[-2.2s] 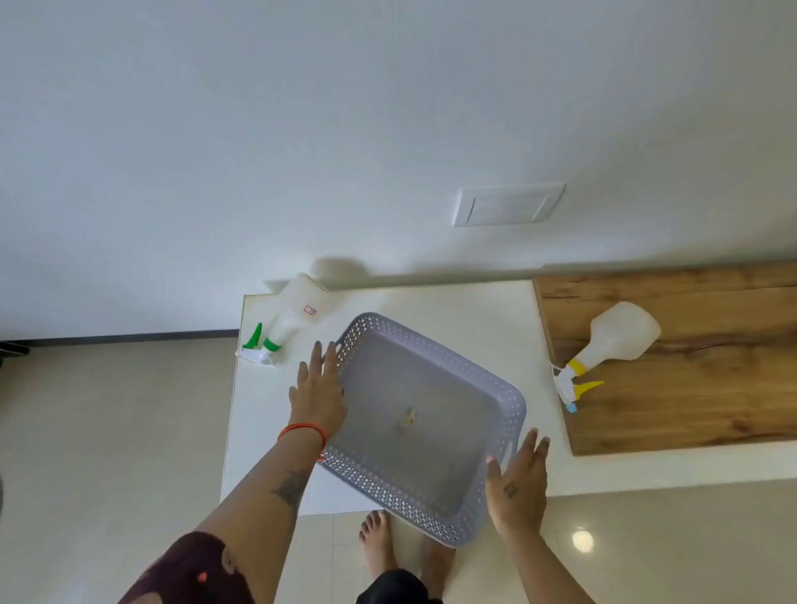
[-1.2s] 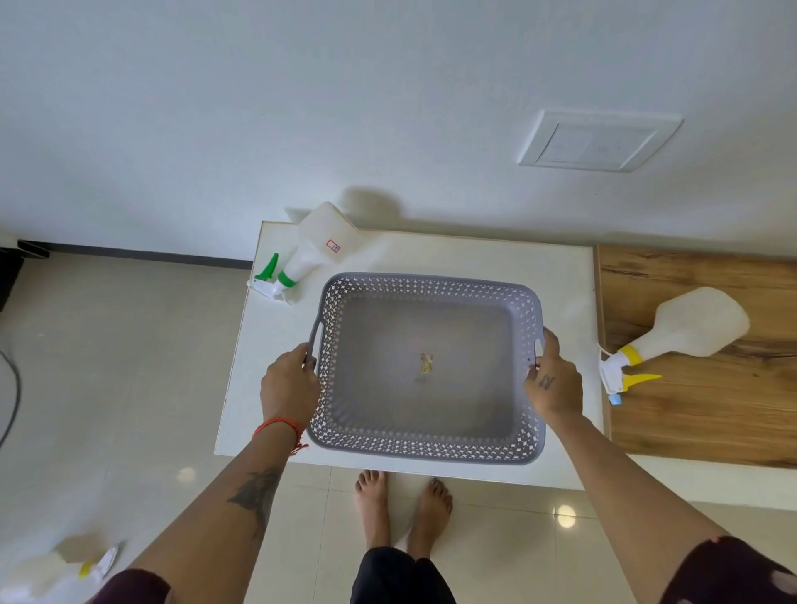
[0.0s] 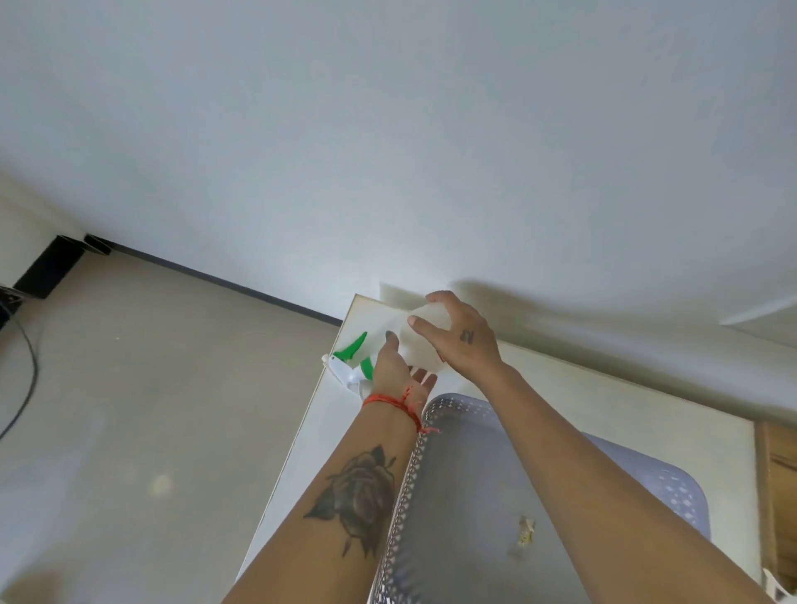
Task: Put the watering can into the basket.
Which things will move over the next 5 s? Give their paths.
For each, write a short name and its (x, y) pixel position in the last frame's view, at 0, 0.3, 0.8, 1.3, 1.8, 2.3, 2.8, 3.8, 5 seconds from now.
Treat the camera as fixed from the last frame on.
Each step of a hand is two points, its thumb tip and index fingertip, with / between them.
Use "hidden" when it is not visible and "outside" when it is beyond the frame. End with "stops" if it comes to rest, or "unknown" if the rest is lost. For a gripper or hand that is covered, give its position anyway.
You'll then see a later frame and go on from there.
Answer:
spray bottle with green trigger: (413, 341) (416, 342) (526, 453) (489, 471) (470, 452) (462, 447) stops
spray bottle with yellow trigger and blue nozzle: (778, 588) (778, 588) (778, 588) (778, 588) (778, 588) (778, 588) outside outside (556, 487)
left hand: (399, 330)/(404, 349) (407, 326)/(394, 339) (573, 504)/(516, 444) (530, 552)/(500, 480) (518, 532)/(473, 455) outside/(552, 571) outside outside (537, 532)/(522, 490)
right hand: (413, 315)/(427, 294) (428, 332)/(444, 303) (485, 508)/(555, 413) (465, 515)/(502, 445) (457, 491)/(497, 416) (634, 582)/(668, 519) outside outside (519, 512)/(571, 459)

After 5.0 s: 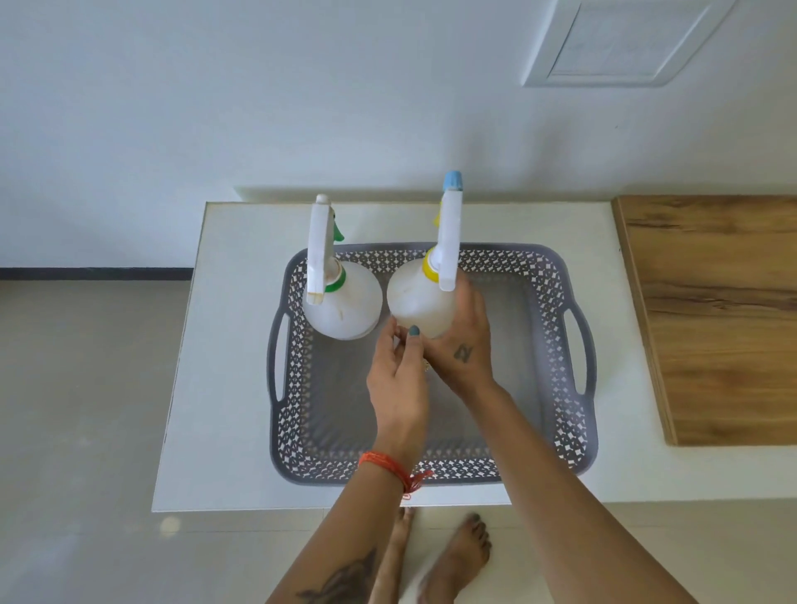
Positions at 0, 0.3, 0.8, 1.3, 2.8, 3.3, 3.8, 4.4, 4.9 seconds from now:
spray bottle with yellow nozzle: hidden hidden outside outside outside outside outside (548, 301) (514, 295)
left hand: (415, 337)/(400, 312) (415, 335)/(395, 316) (680, 434)/(629, 364) outside outside outside outside (510, 333)/(511, 328) (490, 322)/(487, 320)
right hand: (397, 328)/(439, 269) (400, 330)/(448, 262) (727, 426)/(734, 369) outside outside outside outside (557, 302)/(571, 270) (508, 292)/(537, 263)

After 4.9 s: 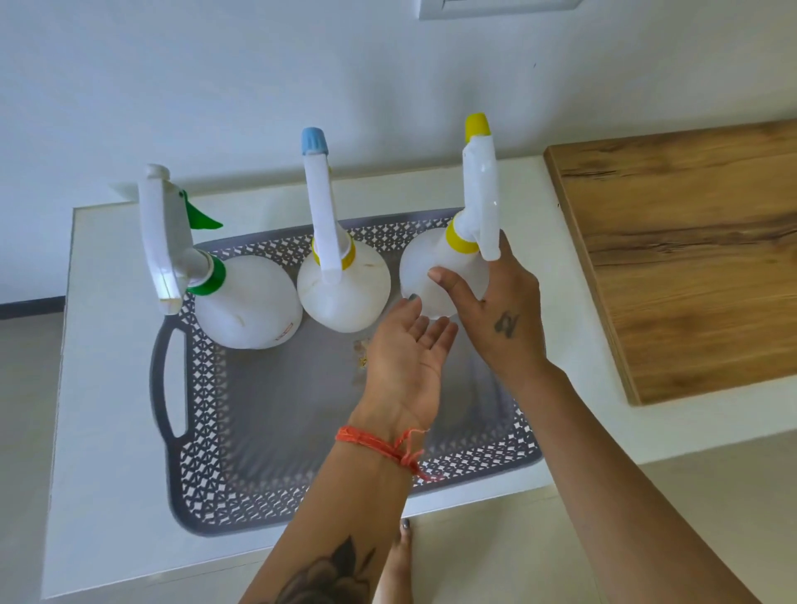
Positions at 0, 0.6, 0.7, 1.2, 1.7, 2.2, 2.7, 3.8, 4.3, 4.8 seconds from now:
left hand: (422, 303)/(423, 300) (708, 420)/(693, 397) outside outside outside outside outside outside outside outside
right hand: (436, 266)/(465, 227) (785, 450)/(796, 380) outside outside unknown

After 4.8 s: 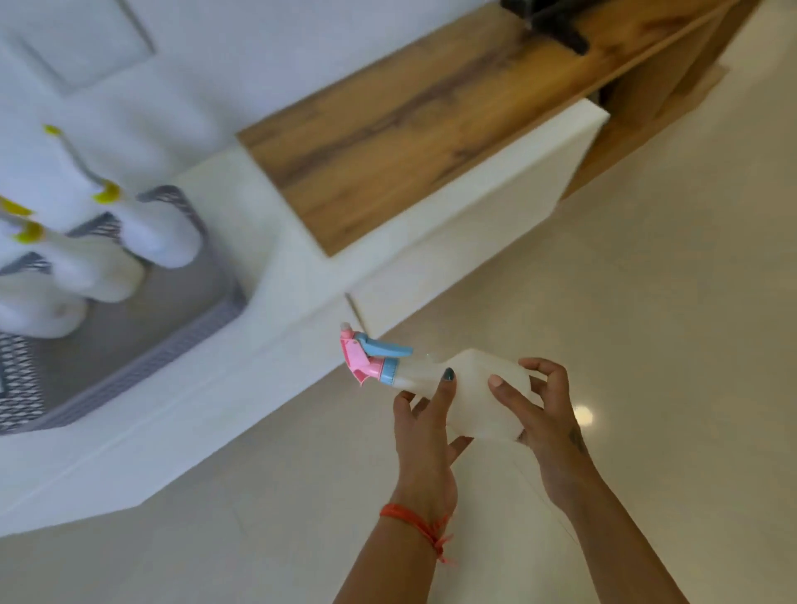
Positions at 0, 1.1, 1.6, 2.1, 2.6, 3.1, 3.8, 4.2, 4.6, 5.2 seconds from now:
spray bottle with pink head and blue trigger: (471, 392) (148, 264) (174, 276) (167, 270) stops
left hand: (442, 374)/(423, 369) (150, 269)/(134, 231) (169, 282)/(167, 250) (145, 295)/(97, 265) outside outside outside outside outside outside
right hand: (485, 383)/(508, 358) (147, 299)/(155, 236) (175, 311)/(184, 252) (179, 300)/(205, 246) outside/(13, 429) outside outside outside outside outside

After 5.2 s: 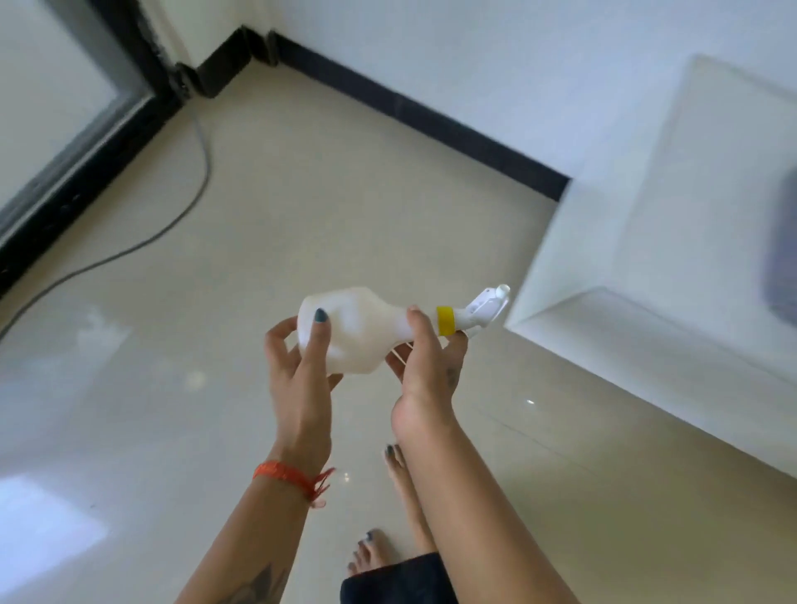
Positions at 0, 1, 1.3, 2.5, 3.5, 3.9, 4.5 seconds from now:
spray bottle with white head and yellow collar: (359, 329) outside outside hidden hidden hidden hidden
left hand: (343, 312)/(329, 313) outside outside outside outside outside outside
right hand: (432, 307)/(455, 308) outside outside outside outside outside outside

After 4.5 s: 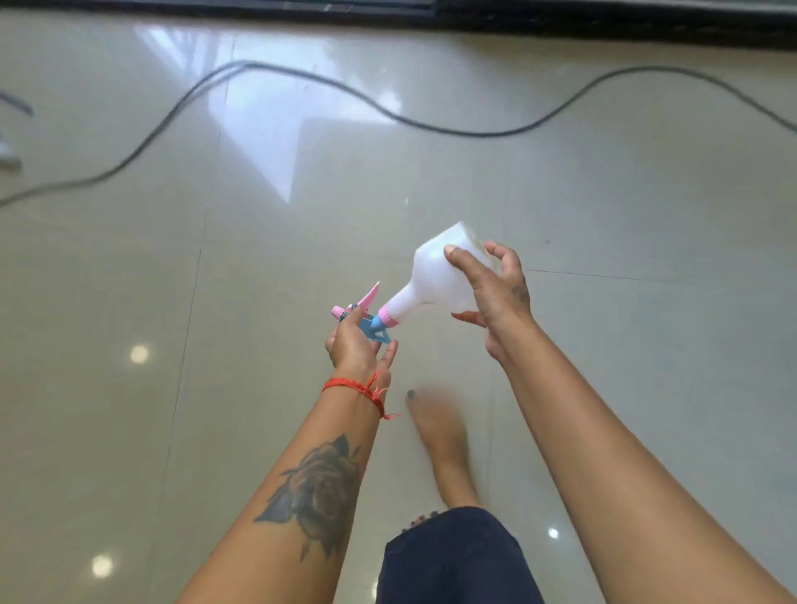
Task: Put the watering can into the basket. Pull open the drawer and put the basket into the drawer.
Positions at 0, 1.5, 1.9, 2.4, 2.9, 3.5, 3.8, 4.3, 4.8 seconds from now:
spray bottle with blue head and pink trigger: (442, 271) hidden hidden outside outside outside stops

